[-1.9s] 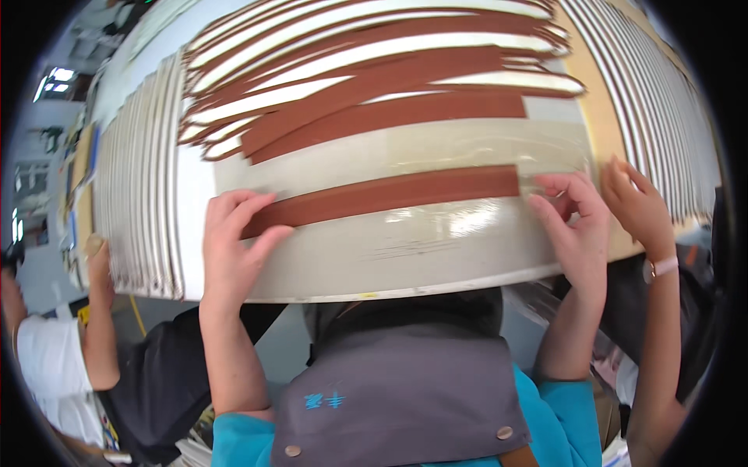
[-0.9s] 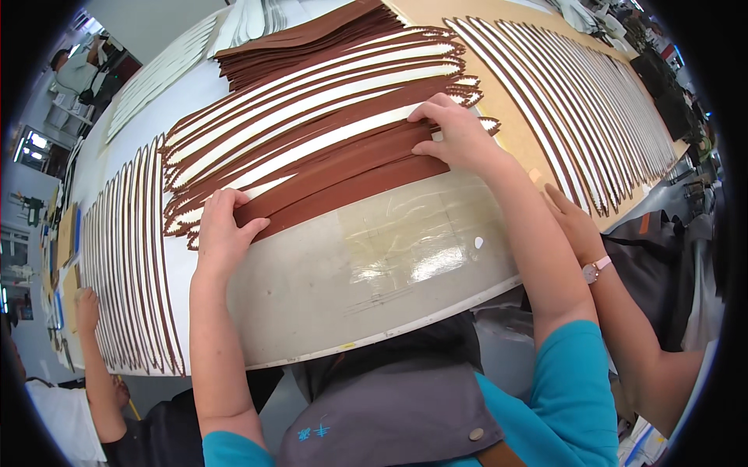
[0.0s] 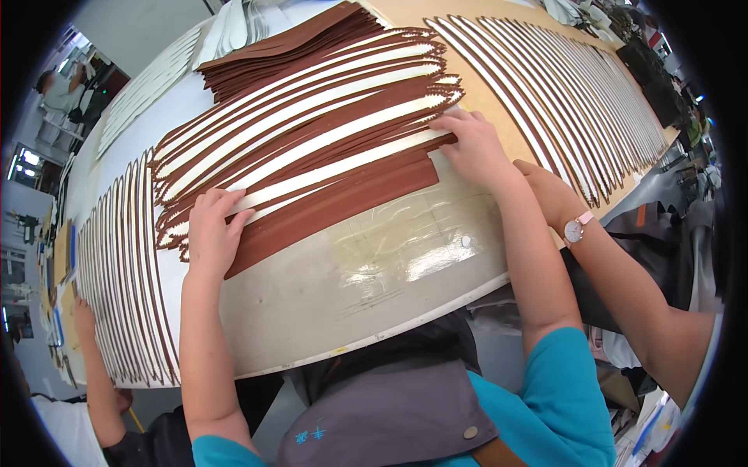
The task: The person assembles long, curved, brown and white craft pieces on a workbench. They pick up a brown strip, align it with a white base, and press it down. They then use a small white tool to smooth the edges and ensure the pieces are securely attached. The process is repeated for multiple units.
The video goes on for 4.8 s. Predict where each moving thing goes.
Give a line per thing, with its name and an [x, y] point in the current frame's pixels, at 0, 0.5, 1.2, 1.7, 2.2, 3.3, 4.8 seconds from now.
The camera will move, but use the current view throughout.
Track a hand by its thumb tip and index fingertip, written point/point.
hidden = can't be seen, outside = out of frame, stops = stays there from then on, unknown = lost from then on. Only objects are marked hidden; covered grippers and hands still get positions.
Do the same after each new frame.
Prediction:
pointed brown and white strap: [304, 152] [311, 146] [365, 250] [369, 244] [370, 244] [382, 237] [370, 245]
left hand: [244, 209]/[239, 195] [238, 203]/[228, 195] [289, 306]/[291, 287] [357, 299]/[349, 256] [356, 294]/[349, 259] [374, 273]/[383, 252] [382, 273]/[389, 253]
right hand: [444, 145]/[436, 125] [441, 119]/[439, 107] [495, 228]/[499, 199] [467, 247]/[478, 208] [472, 241]/[482, 209] [469, 235]/[479, 210] [473, 241]/[487, 207]

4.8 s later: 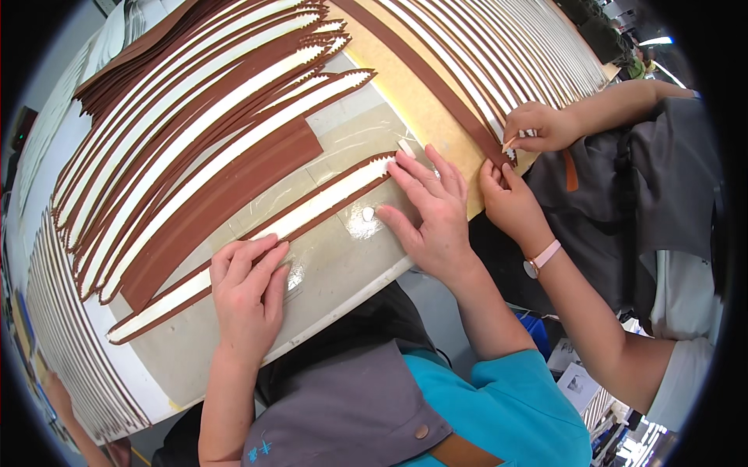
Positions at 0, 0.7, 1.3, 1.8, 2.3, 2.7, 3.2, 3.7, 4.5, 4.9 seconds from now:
pointed brown and white strap: [259, 242] [248, 253] [263, 233] [260, 237] [246, 252] [241, 258] [239, 259] [231, 264] [233, 265] [225, 271]
left hand: [282, 269]/[282, 245] [288, 252]/[296, 228] [300, 225]/[313, 205] [301, 223]/[314, 203] [305, 232]/[324, 201] [308, 236]/[329, 202] [306, 232]/[323, 199] [314, 235]/[304, 200] [313, 238]/[306, 198] [281, 251]/[275, 218]
right hand: [382, 210]/[393, 166] [383, 204]/[395, 161] [381, 202]/[394, 157] [384, 169]/[394, 146] [361, 178]/[364, 146] [355, 181]/[352, 152] [343, 207]/[324, 192] [335, 239]/[318, 204] [343, 243]/[334, 207] [343, 240]/[331, 202]

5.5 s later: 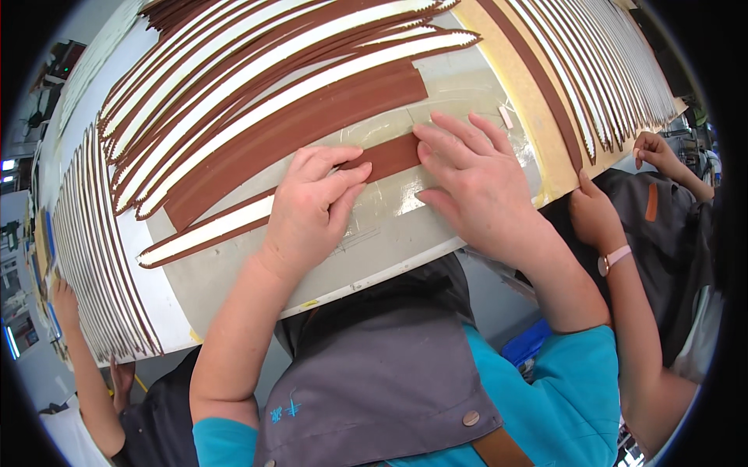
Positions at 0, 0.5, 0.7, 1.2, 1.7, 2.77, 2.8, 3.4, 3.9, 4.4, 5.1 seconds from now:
pointed brown and white strap: [294, 201] [289, 202] [290, 202] [273, 202] [286, 204] [306, 197] [307, 197] [305, 202] [287, 213] [288, 214] [293, 202]
left hand: [356, 187]/[366, 169] [337, 200]/[353, 174] [339, 214]/[349, 177] [363, 209]/[364, 174] [357, 177]/[346, 163] [343, 199]/[362, 177] [343, 199]/[362, 177] [342, 201]/[364, 177] [325, 220]/[333, 198] [329, 212]/[339, 185] [330, 200]/[338, 178]
right hand: [432, 190]/[430, 152] [402, 210]/[383, 167] [404, 211]/[383, 164] [433, 185]/[418, 145] [418, 150]/[413, 132] [427, 184]/[423, 150] [426, 184]/[423, 151] [424, 192]/[416, 150] [432, 194]/[420, 145] [432, 195]/[421, 147] [486, 162]/[486, 141]

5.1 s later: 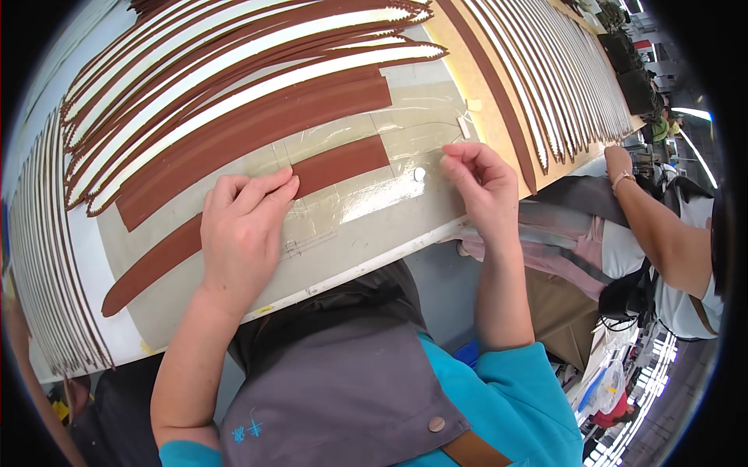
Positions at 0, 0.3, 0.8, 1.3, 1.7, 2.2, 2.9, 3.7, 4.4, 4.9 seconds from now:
pointed brown and white strap: [245, 204] [231, 213] [228, 217] [227, 218] [226, 219] [227, 220] [222, 221] [224, 224] [219, 224] [404, 99]
small white tool: [418, 174] [425, 171] [306, 160] [308, 156] [303, 160] [319, 172] [312, 197] [302, 165] [446, 160] [446, 160]
left hand: [282, 203]/[291, 180] [282, 205]/[293, 181] [287, 207]/[298, 184] [287, 208]/[298, 187] [288, 209]/[299, 187] [290, 207]/[297, 188] [290, 206]/[295, 187] [288, 209]/[299, 186] [311, 196]/[299, 163] unknown
right hand: [438, 169]/[439, 149] [422, 176]/[430, 169] [307, 154]/[310, 152] [308, 148]/[314, 147] [306, 153]/[311, 151] [324, 165]/[327, 160] [321, 191]/[323, 189] [310, 154]/[314, 154] [459, 150]/[460, 140] [362, 217]/[379, 117]

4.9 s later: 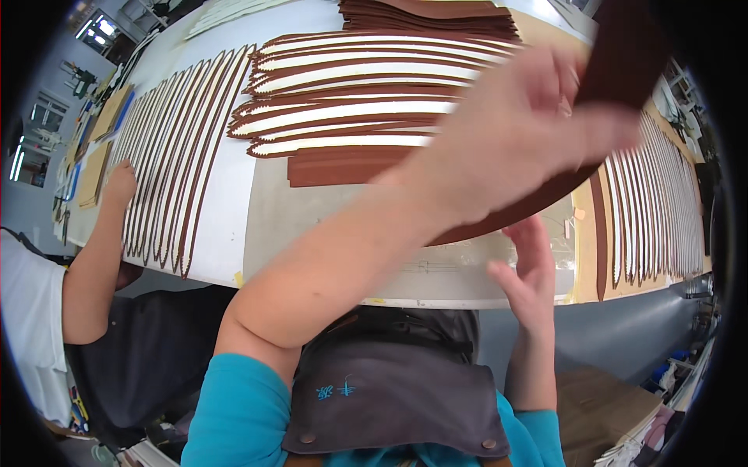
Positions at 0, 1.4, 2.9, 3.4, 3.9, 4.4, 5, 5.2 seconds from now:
pointed brown and white strap: [561, 184] [439, 217] [450, 217] stops
left hand: [614, 123]/[583, 115] [296, 210]/[289, 182] [511, 252]/[532, 236] [507, 252]/[535, 235] [494, 244]/[519, 231] [508, 246]/[530, 234] [511, 248]/[534, 235] [500, 250]/[525, 232]
right hand: [485, 262]/[520, 197] [519, 256]/[541, 228] [578, 217]/[581, 217] [530, 262]/[545, 237] [537, 261]/[557, 235] [529, 261]/[555, 234] stops

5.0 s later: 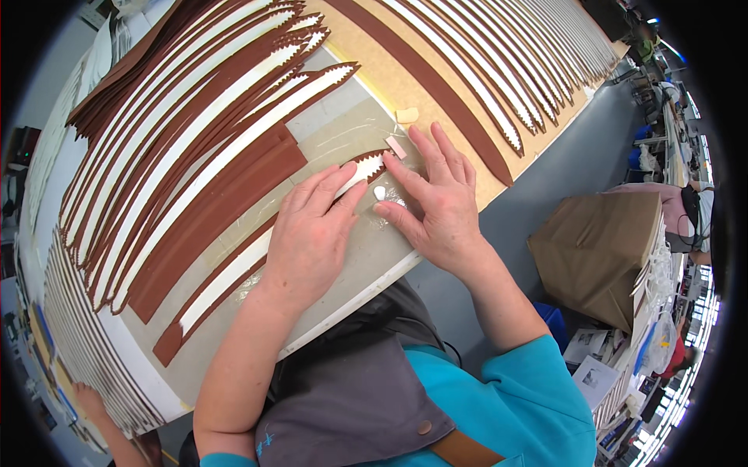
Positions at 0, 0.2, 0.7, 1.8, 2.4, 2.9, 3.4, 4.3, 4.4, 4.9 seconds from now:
pointed brown and white strap: [259, 249] [254, 253] [251, 258] [263, 240] [266, 239] [245, 258] [243, 266] [223, 283] stops
left hand: [346, 220]/[361, 186] [329, 238]/[340, 199] [291, 247]/[299, 221] [284, 233]/[296, 207] [283, 233]/[296, 206] [295, 234]/[308, 208] [299, 239]/[314, 209] [310, 243]/[281, 196] [308, 243]/[282, 200] [302, 244]/[287, 207]

